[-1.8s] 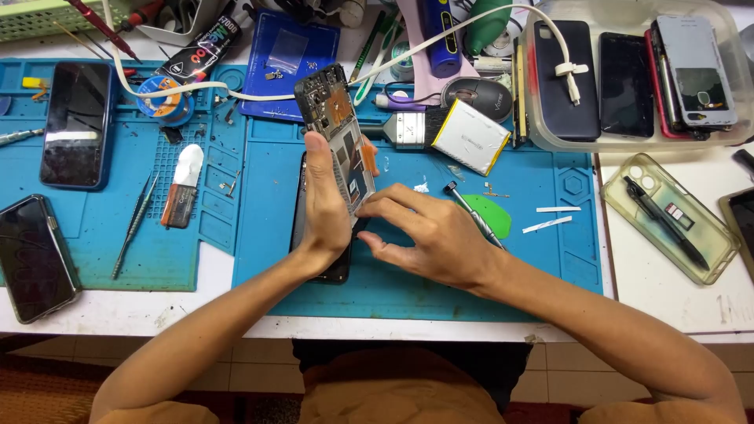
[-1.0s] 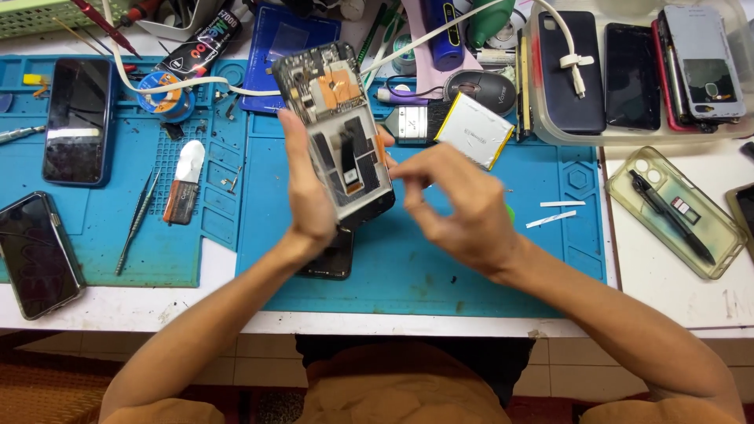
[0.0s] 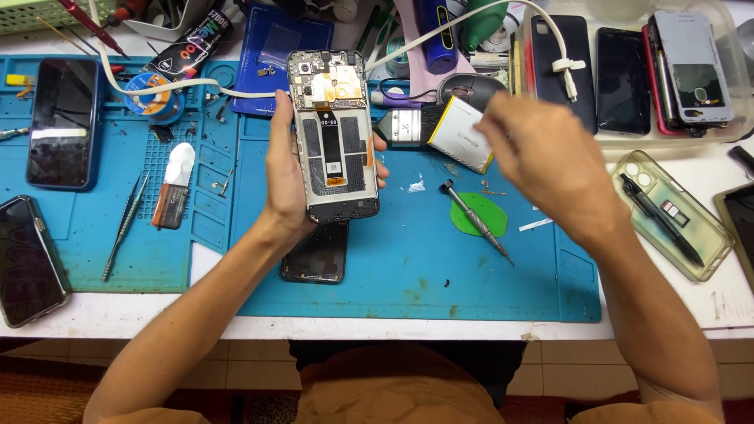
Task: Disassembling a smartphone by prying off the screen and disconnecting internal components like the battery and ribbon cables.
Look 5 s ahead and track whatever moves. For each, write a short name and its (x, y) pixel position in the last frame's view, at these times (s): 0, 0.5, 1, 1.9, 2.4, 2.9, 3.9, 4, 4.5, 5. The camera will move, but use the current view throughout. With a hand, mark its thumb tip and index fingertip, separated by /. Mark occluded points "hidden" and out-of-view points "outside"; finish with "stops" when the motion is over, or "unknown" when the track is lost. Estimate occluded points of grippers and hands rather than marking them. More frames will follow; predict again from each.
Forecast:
opened smartphone with exposed circuitry: (333, 137) (351, 153) (237, 92) (257, 95) (253, 93) (263, 97) (326, 142) (330, 144) (329, 145) (323, 144)
green-handled precision knife: (370, 32) (370, 32) (370, 32) hidden hidden (381, 79) (473, 204) (472, 225) (452, 243) (445, 244)
small black speaker module: (344, 211) (352, 219) (284, 146) (296, 155) (294, 152) (304, 165) (353, 210) stops
left hand: (280, 94)/(375, 115) (312, 107)/(387, 132) (170, 68)/(273, 70) (191, 64)/(297, 79) (181, 62)/(288, 78) (189, 70)/(298, 67) (273, 109)/(360, 116) (278, 111)/(361, 121) (277, 112)/(364, 122) (273, 116)/(359, 126)
right hand: (478, 128)/(488, 131) (435, 194)/(417, 183) (406, 136)/(398, 127) (346, 87)/(315, 70) (335, 80)/(335, 78) (501, 11)/(502, 8) (421, 217)/(410, 209) (418, 225)/(407, 218) (406, 242)/(394, 237) (399, 244)/(386, 232)

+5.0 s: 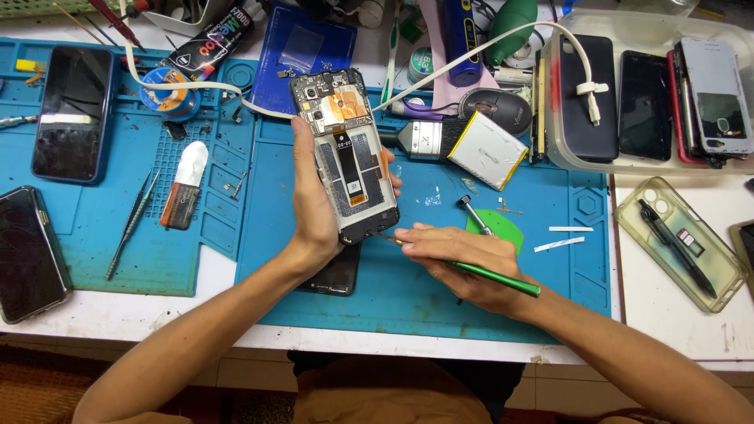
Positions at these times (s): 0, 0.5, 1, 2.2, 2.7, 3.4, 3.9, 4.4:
green-handled precision knife: (465, 266) (432, 304) (430, 316) (428, 322) (471, 297) (454, 182) (425, 209) (439, 212)
small black speaker module: (369, 226) (367, 221) (369, 224) (373, 229) (419, 207) (463, 193) stops
left hand: (297, 124)/(382, 138) (290, 122)/(376, 144) (294, 124)/(378, 147) (300, 129)/(389, 162) (300, 122)/(385, 132) (292, 119)/(396, 142) stops
right hand: (417, 262)/(405, 250) (407, 282)/(390, 268) (397, 283)/(386, 275) (399, 289)/(388, 273) (454, 253)/(432, 241) (441, 220)/(459, 140) (433, 243)/(432, 234) (438, 220)/(435, 210)

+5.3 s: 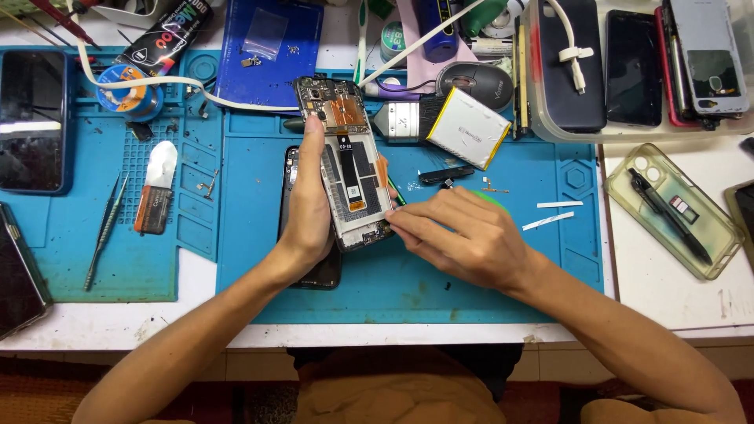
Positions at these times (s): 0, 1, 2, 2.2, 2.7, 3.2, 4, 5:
opened smartphone with exposed circuitry: (348, 163) (349, 167) (333, 152) (330, 151) (331, 151) (332, 150) (336, 153) (372, 169)
small black speaker module: (445, 174) (445, 174) (444, 175) (440, 176) (436, 174) (424, 190) (429, 187) (427, 180)
left hand: (310, 120)/(385, 164) (312, 139)/(382, 151) (286, 104)/(373, 139) (281, 104)/(370, 136) (282, 104)/(370, 136) (285, 104)/(367, 134) (281, 112)/(378, 130) (332, 144)/(408, 168)
right hand: (398, 226)/(392, 215) (392, 222)/(387, 219) (442, 178)/(441, 165) (437, 179)/(436, 170) (450, 160)/(441, 131) (443, 185)/(433, 159) (425, 181)/(420, 149) (423, 238)/(416, 236)

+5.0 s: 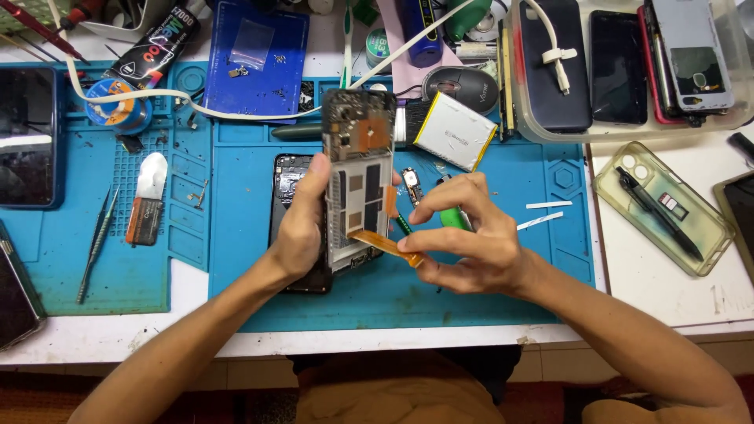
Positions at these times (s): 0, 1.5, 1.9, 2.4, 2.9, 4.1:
opened smartphone with exposed circuitry: (358, 179) (357, 174) (367, 178) (403, 194) (409, 197) outside
green-handled precision knife: (403, 224) (395, 201) (412, 215) (456, 172) (447, 172) hidden
left hand: (318, 156)/(395, 177) (385, 193)/(322, 103) (398, 212)/(343, 129) (430, 234)/(396, 171) (436, 233)/(406, 166) (61, 216)/outside
right hand: (412, 246)/(404, 245) (397, 217)/(393, 195) (406, 220)/(399, 198) (457, 190)/(459, 173) (450, 176)/(459, 158) (154, 200)/(159, 192)

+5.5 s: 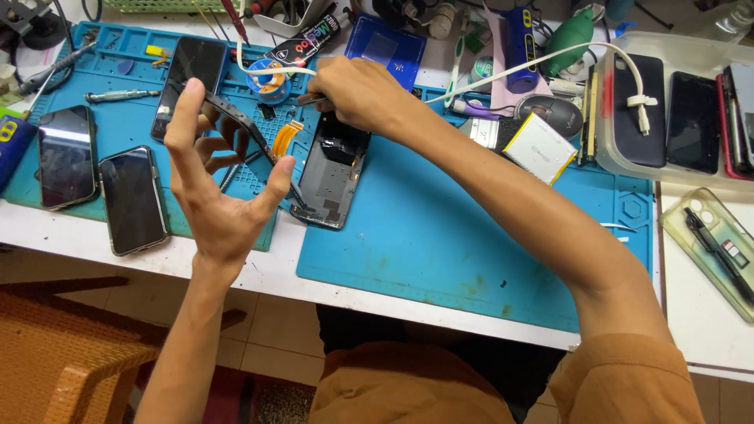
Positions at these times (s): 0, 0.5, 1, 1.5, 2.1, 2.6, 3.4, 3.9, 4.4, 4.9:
opened smartphone with exposed circuitry: (250, 139) (350, 154) (436, 123) (424, 144) (422, 148) (429, 145) (430, 147) (427, 146) (419, 149) (417, 150)
flat metal pry spatula with black and orange handle: (310, 100) (393, 95) (508, 127) (538, 187) (526, 193) (525, 179) (509, 173) (496, 169) (519, 159) (516, 178)
left hand: (286, 154)/(197, 91) (388, 175)/(324, 121) (470, 142)/(445, 84) (449, 156)/(430, 105) (448, 159)/(424, 113) (455, 156)/(438, 108) (448, 159)/(443, 115) (431, 158)/(443, 110) (453, 157)/(437, 115) (459, 166)/(424, 154)
right hand: (324, 102)/(332, 105) (359, 112)/(384, 112) (498, 119)/(483, 109) (501, 148)/(508, 137) (502, 156)/(501, 155) (471, 136)/(483, 138) (468, 141)/(480, 146) (461, 135)/(469, 136) (457, 156)/(465, 143) (455, 170)/(457, 162)

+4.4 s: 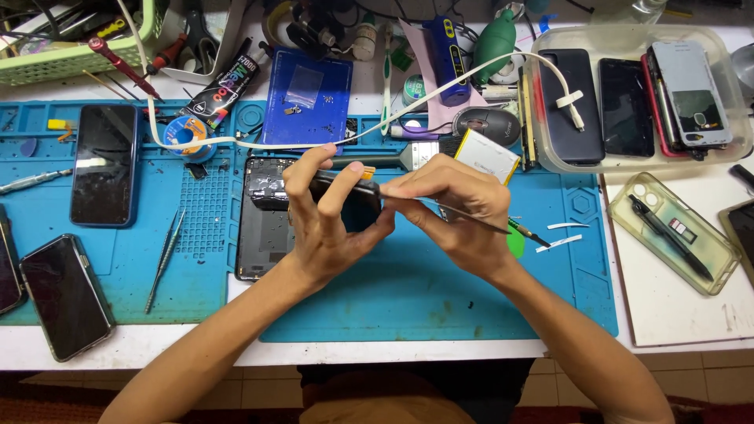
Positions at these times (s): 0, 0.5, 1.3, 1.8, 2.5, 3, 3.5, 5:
opened smartphone with exposed circuitry: (353, 197) (349, 203) (330, 205) (320, 202) (319, 199) (313, 198) (305, 189) (368, 193)
flat metal pry spatula with black and orange handle: (448, 208) (446, 234) (400, 252) (399, 249) (397, 257) (403, 254) (429, 204) (476, 231)
left hand: (392, 194)/(362, 164) (398, 206)/(354, 212) (335, 198)/(308, 190) (313, 170)/(291, 173) (307, 163)/(280, 177) (305, 159)/(275, 174) (277, 141)/(286, 132) (357, 208)/(363, 187)
right hand: (391, 203)/(395, 191) (389, 222)/(389, 216) (374, 236)/(375, 234) (373, 239)/(382, 237) (372, 237)/(377, 241) (377, 240)/(381, 247) (407, 196)/(413, 204) (458, 219)/(457, 216)

